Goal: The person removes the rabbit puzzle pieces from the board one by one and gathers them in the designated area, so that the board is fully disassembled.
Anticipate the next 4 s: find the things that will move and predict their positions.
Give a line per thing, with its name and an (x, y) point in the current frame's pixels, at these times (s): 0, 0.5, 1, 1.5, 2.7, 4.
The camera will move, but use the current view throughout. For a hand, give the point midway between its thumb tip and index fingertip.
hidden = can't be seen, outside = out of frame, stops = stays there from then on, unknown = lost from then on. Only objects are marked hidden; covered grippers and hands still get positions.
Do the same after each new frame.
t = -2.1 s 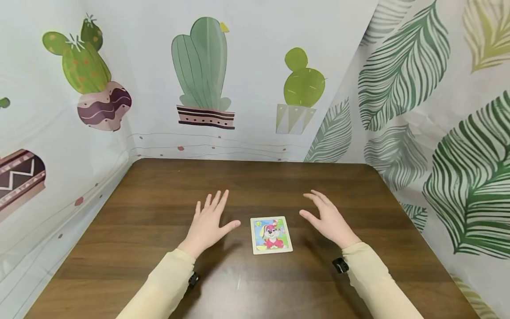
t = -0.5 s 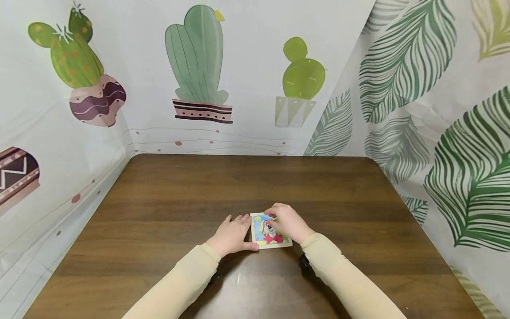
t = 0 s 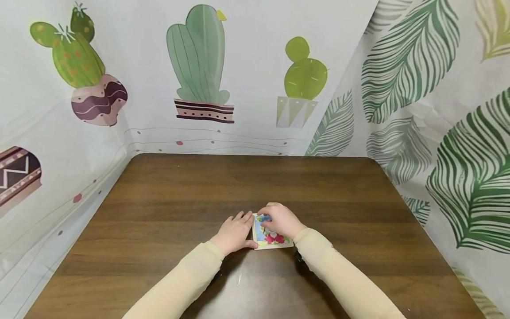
blue and green corner puzzle piece: (260, 219) (260, 218) (260, 219) (259, 218) (257, 217) (280, 216)
right hand: (260, 221) (258, 222) (259, 223) (257, 223) (254, 222) (279, 214)

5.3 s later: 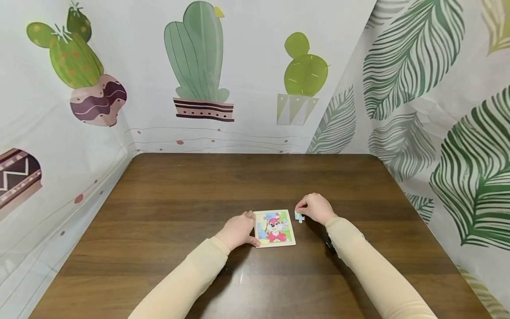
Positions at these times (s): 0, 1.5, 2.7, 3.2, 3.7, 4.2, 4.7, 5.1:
right hand: (298, 211) (272, 218) (266, 223) (266, 222) stops

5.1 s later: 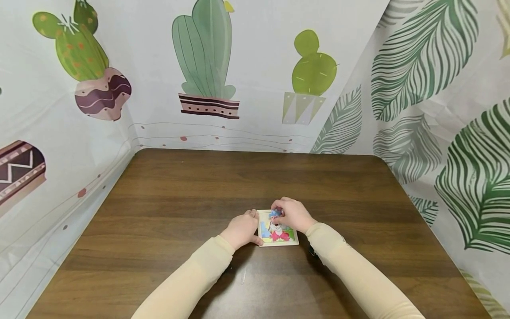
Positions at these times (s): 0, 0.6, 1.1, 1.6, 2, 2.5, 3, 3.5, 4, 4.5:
blue and pink edge puzzle piece: (275, 214) (276, 217) (274, 216) (274, 219) (273, 219) (284, 214) (309, 217) (321, 217) (320, 217) hidden
right hand: (273, 218) (276, 211) (275, 219) (277, 218) (275, 222) (288, 212) (313, 214) (324, 214) (322, 211) (300, 210)

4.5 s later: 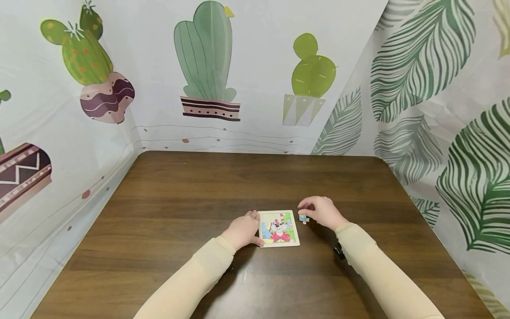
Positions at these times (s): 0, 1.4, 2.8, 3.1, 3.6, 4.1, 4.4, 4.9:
green corner puzzle piece: (287, 216) (287, 217) (289, 215) (300, 213) (322, 213) (336, 219) stops
right hand: (300, 211) (282, 223) (288, 210) (298, 208) (321, 208) (335, 215) stops

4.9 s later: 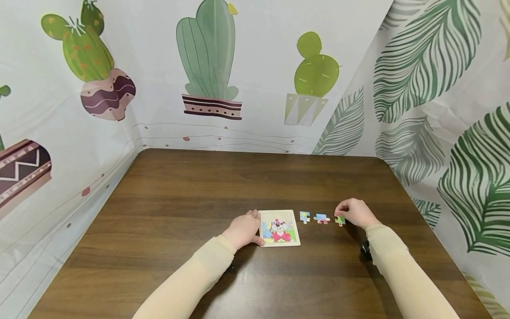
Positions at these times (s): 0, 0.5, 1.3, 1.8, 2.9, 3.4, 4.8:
right hand: (338, 215) (330, 210) (297, 215) (275, 223) (268, 228) (270, 225) (271, 224)

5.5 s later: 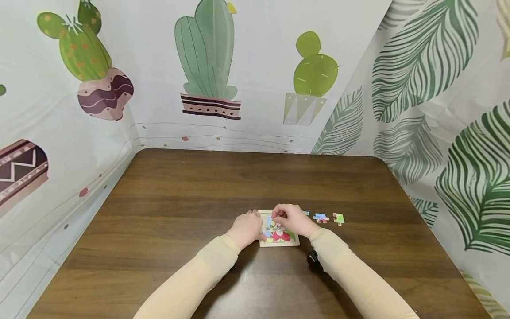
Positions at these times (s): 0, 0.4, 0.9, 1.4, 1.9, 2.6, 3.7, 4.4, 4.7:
blue and yellow edge puzzle piece: (273, 222) (289, 225) (306, 228) (307, 228) (308, 230) hidden hidden hidden hidden
right hand: (275, 220) (292, 222) (309, 225) (309, 226) (305, 223) (281, 225) (276, 227) (278, 223) (280, 220)

